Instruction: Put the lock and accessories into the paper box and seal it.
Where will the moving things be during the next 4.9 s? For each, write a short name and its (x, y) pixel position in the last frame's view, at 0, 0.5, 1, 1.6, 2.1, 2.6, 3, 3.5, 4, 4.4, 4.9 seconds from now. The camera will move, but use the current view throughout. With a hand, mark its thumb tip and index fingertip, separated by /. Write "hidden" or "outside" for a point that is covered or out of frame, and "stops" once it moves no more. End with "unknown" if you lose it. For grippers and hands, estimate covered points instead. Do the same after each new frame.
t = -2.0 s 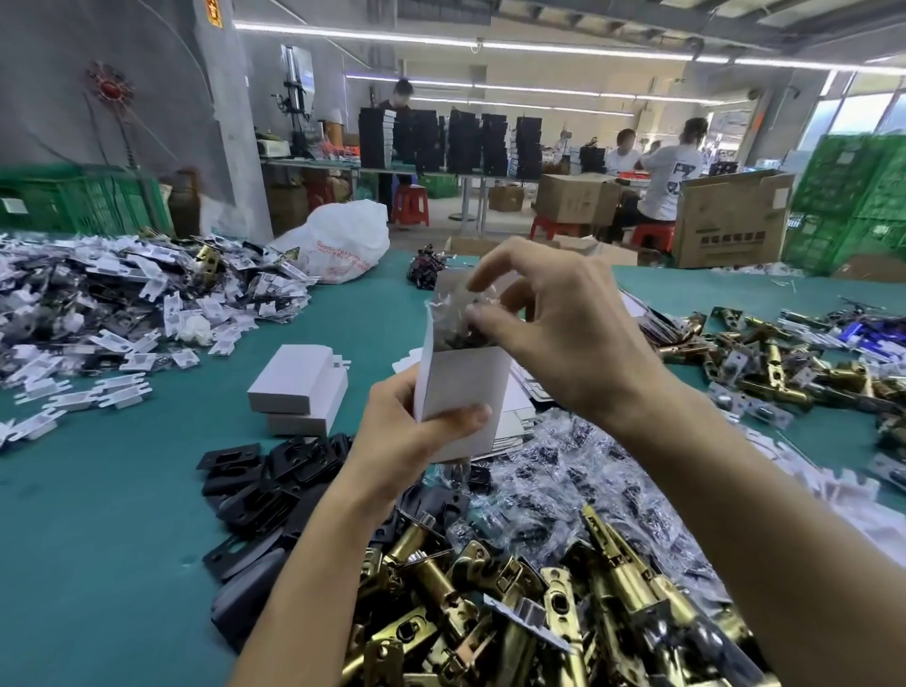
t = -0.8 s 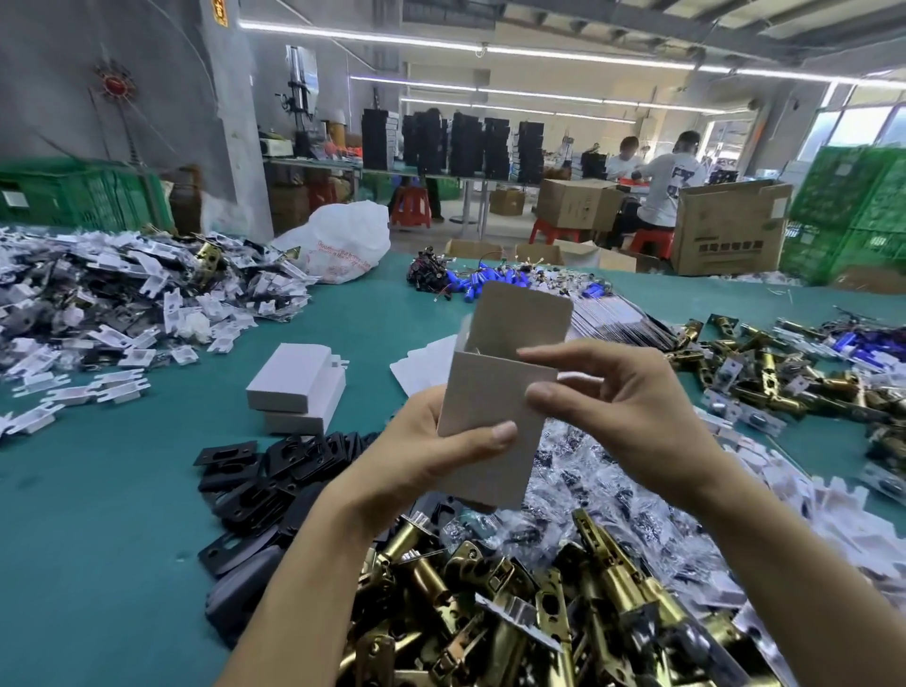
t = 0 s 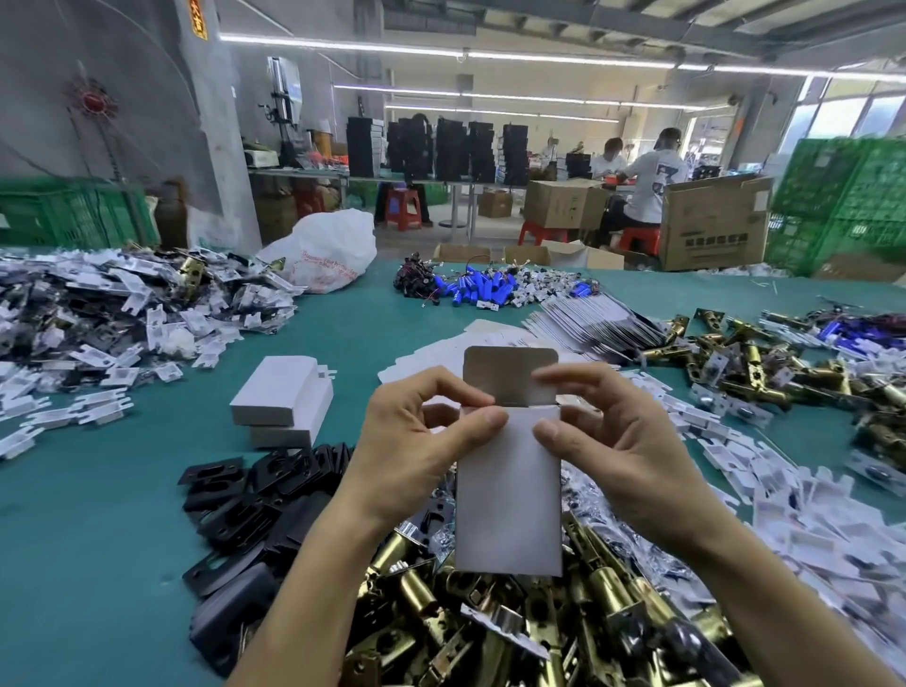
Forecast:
white paper box: (508, 482) (494, 482) (496, 482) (496, 486) (494, 483) (494, 483) (493, 484) (495, 488) (500, 491) (499, 434) (361, 381)
left hand: (509, 414)/(495, 407) (512, 434)/(489, 395) (529, 444)/(489, 432) (527, 434)/(466, 394) (472, 385)/(486, 394) (491, 385)/(492, 390) (458, 397)/(495, 398) (502, 447)/(498, 399) (507, 445)/(494, 395) (502, 430)/(490, 420) (374, 389)/(356, 387)
right hand: (540, 427)/(531, 378) (532, 441)/(535, 417) (538, 377)/(533, 326) (508, 409)/(508, 391) (511, 404)/(505, 399) (490, 395)/(506, 402) (499, 428)/(489, 407) (523, 445)/(506, 412) (535, 448)/(516, 412) (537, 399)/(533, 369) (541, 455)/(533, 428)

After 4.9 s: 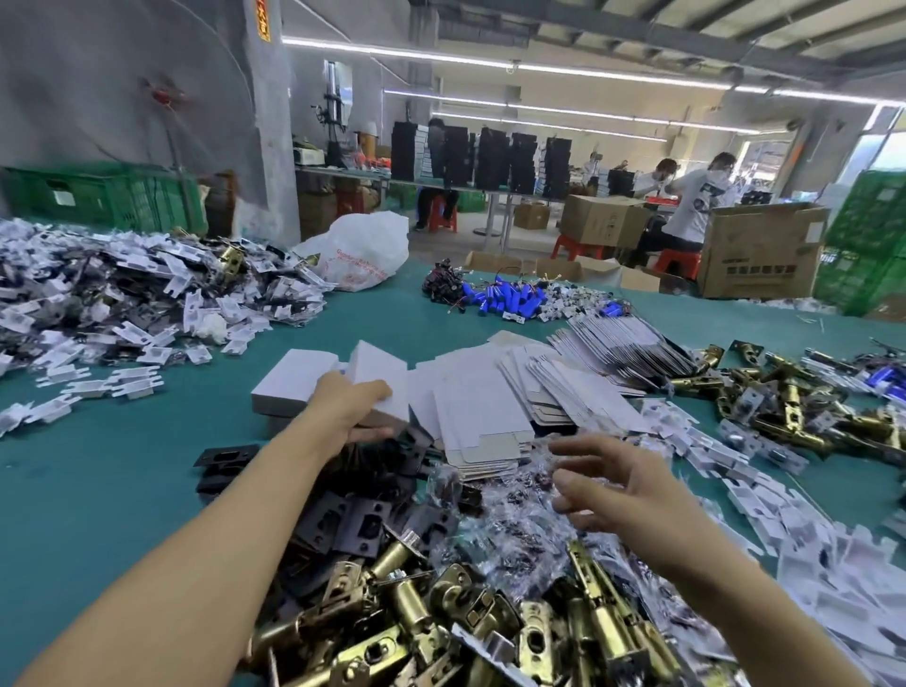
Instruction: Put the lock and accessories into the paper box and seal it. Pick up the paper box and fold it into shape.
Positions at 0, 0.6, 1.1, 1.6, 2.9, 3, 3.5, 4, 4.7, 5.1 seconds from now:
white paper box: (378, 382) (364, 386) (374, 398) (358, 413) stops
white paper box: (478, 401) (473, 400) (483, 395) (489, 399) (455, 428) (481, 428) (484, 403) (515, 400) (516, 412) (531, 417)
left hand: (389, 392)/(373, 388) (392, 415)/(349, 386) (390, 417)/(347, 405) (452, 312)/(524, 359) (446, 342)/(507, 416) (465, 341)/(517, 402) (539, 423)/(466, 311) (546, 434)/(511, 356) (548, 473)/(505, 354) (575, 478)/(516, 340)
right hand: (551, 479)/(546, 450) (487, 421)/(510, 417) (501, 401)/(520, 370) (508, 426)/(511, 397) (477, 478)/(428, 384) (498, 458)/(452, 364) (521, 430)/(534, 330) (512, 421)/(508, 390) (541, 402)/(546, 373) (552, 395)/(555, 374)

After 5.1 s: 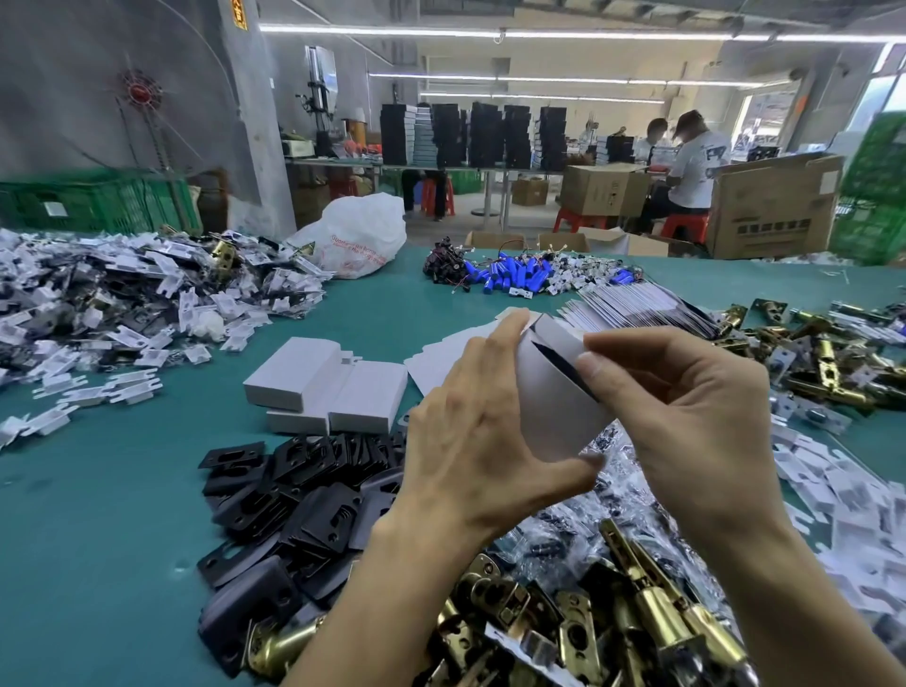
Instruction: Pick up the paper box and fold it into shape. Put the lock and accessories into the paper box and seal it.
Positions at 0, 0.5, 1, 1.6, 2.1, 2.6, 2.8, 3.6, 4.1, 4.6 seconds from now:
white paper box: (556, 390) (552, 391) (529, 372) (528, 380) (514, 371) (538, 375) (571, 329) (416, 347) (378, 320) (366, 308)
brass door latch: (417, 552) (417, 552) (417, 552) (417, 552) (417, 552) (417, 552) (417, 552) (417, 552) (417, 552) (472, 455)
left hand: (611, 454)/(533, 305) (586, 447)/(529, 315) (585, 394)/(509, 303) (581, 407)/(508, 329) (590, 398)/(492, 288) (586, 435)/(521, 265) (533, 321)/(485, 304) (459, 357)/(450, 354) (432, 331)/(407, 320) (423, 314)/(410, 304)
right hand: (579, 363)/(582, 338) (577, 396)/(584, 380) (549, 400)/(562, 331) (562, 399)/(556, 356) (542, 389)/(528, 348) (545, 382)/(541, 326) (621, 338)/(641, 296) (467, 501)/(443, 470) (474, 512)/(418, 498) (390, 503)/(382, 496)

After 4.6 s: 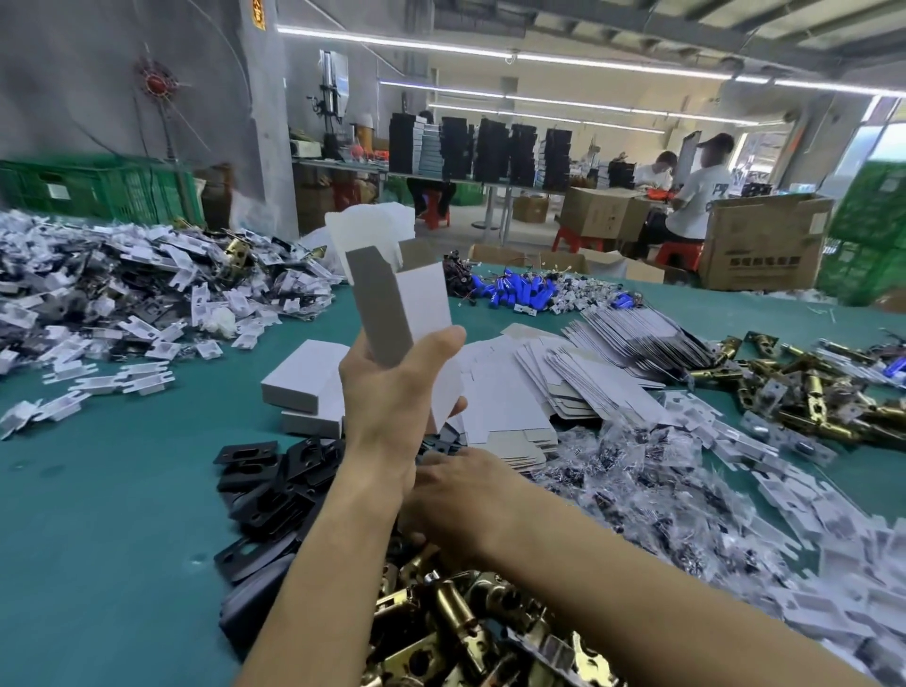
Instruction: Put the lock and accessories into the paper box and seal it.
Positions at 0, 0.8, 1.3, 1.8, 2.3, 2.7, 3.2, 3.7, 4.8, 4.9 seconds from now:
white paper box: (408, 323) (517, 396) (520, 387) (484, 358) (507, 361) (514, 360) (523, 365) (527, 375) (433, 327) (433, 326)
brass door latch: (494, 464) (620, 282) (568, 306) hidden hidden hidden hidden hidden hidden hidden
small white plastic piece: hidden hidden hidden hidden hidden (692, 387) (561, 288) hidden hidden hidden
left hand: (460, 332)/(449, 322) (560, 469)/(537, 384) (550, 454)/(546, 416) (523, 391)/(507, 358) (548, 409)/(560, 351) (559, 413)/(536, 373) (552, 421)/(541, 384) (544, 429)/(535, 389) (475, 361)/(439, 341) (474, 360)/(439, 341)
right hand: (408, 509)/(398, 502) (568, 307)/(593, 293) (524, 320)/(546, 293) (690, 426)/(663, 428) (770, 520)/(754, 501) (701, 376)/(704, 370) (579, 289)/(582, 284) (558, 344)/(555, 353) (444, 555)/(450, 503) (445, 553)/(457, 496)

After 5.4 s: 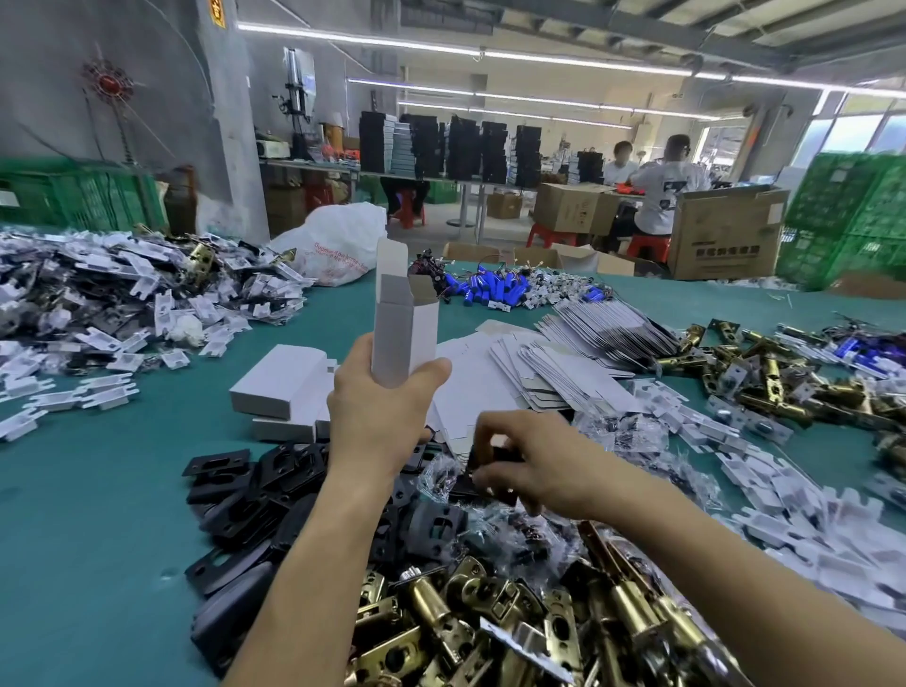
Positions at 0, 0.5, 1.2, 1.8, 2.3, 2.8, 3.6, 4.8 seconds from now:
white paper box: (405, 326) (415, 334) (482, 365) (486, 374) (496, 380) (498, 386) (506, 400) (489, 395)
black strike plate: (495, 460) (521, 516) (537, 303) (510, 366) hidden hidden hidden hidden
left hand: (446, 355)/(418, 339) (453, 361)/(427, 343) (512, 421)/(489, 355) (510, 414)/(497, 366) (517, 429)/(510, 377) (514, 437)/(515, 379) (520, 452)/(529, 408) (516, 442)/(511, 397)
right hand: (475, 482)/(482, 463) (502, 542)/(502, 502) (551, 312)/(558, 289) (504, 344)/(486, 340) (544, 348)/(511, 340) (546, 350)/(505, 342) (504, 379)/(497, 377) (484, 345)/(504, 316)

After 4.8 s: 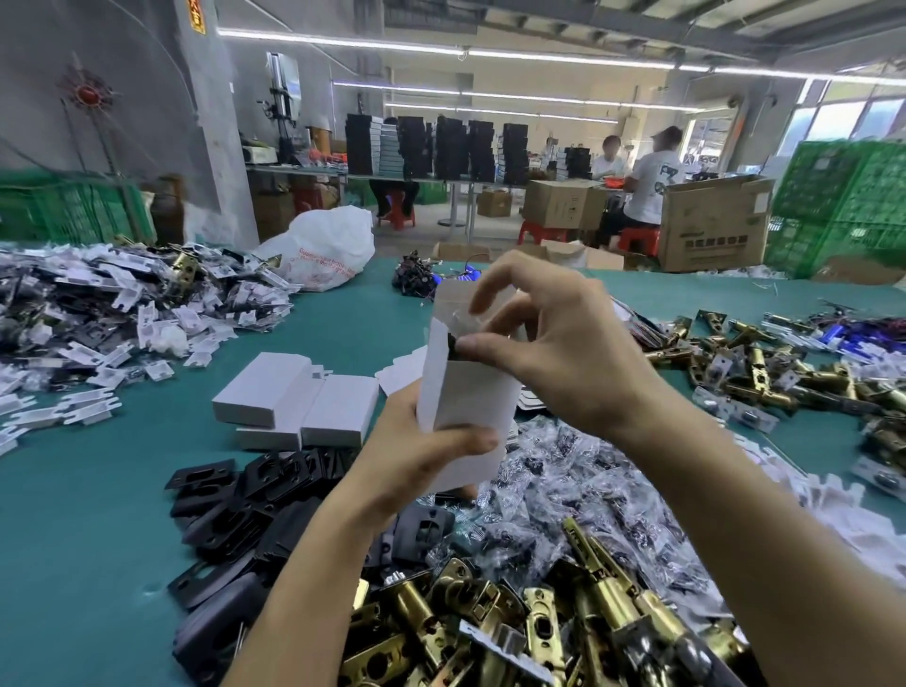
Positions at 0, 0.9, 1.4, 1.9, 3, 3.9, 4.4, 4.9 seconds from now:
white paper box: (467, 397) (473, 400) (527, 446) (528, 491) (524, 493) stops
left hand: (494, 442)/(490, 397) (503, 427)/(505, 393) (549, 433)/(530, 383) (526, 426)/(521, 419) (506, 396)/(508, 390) (489, 398)/(495, 400) (488, 399)/(501, 397) (500, 405)/(494, 414)
right hand: (457, 347)/(475, 317) (491, 397)/(472, 352) (562, 434)/(539, 397) (553, 448)/(567, 356) (525, 402)/(527, 399) (516, 398)/(548, 408) (557, 409)/(541, 405) (549, 402)/(542, 403)

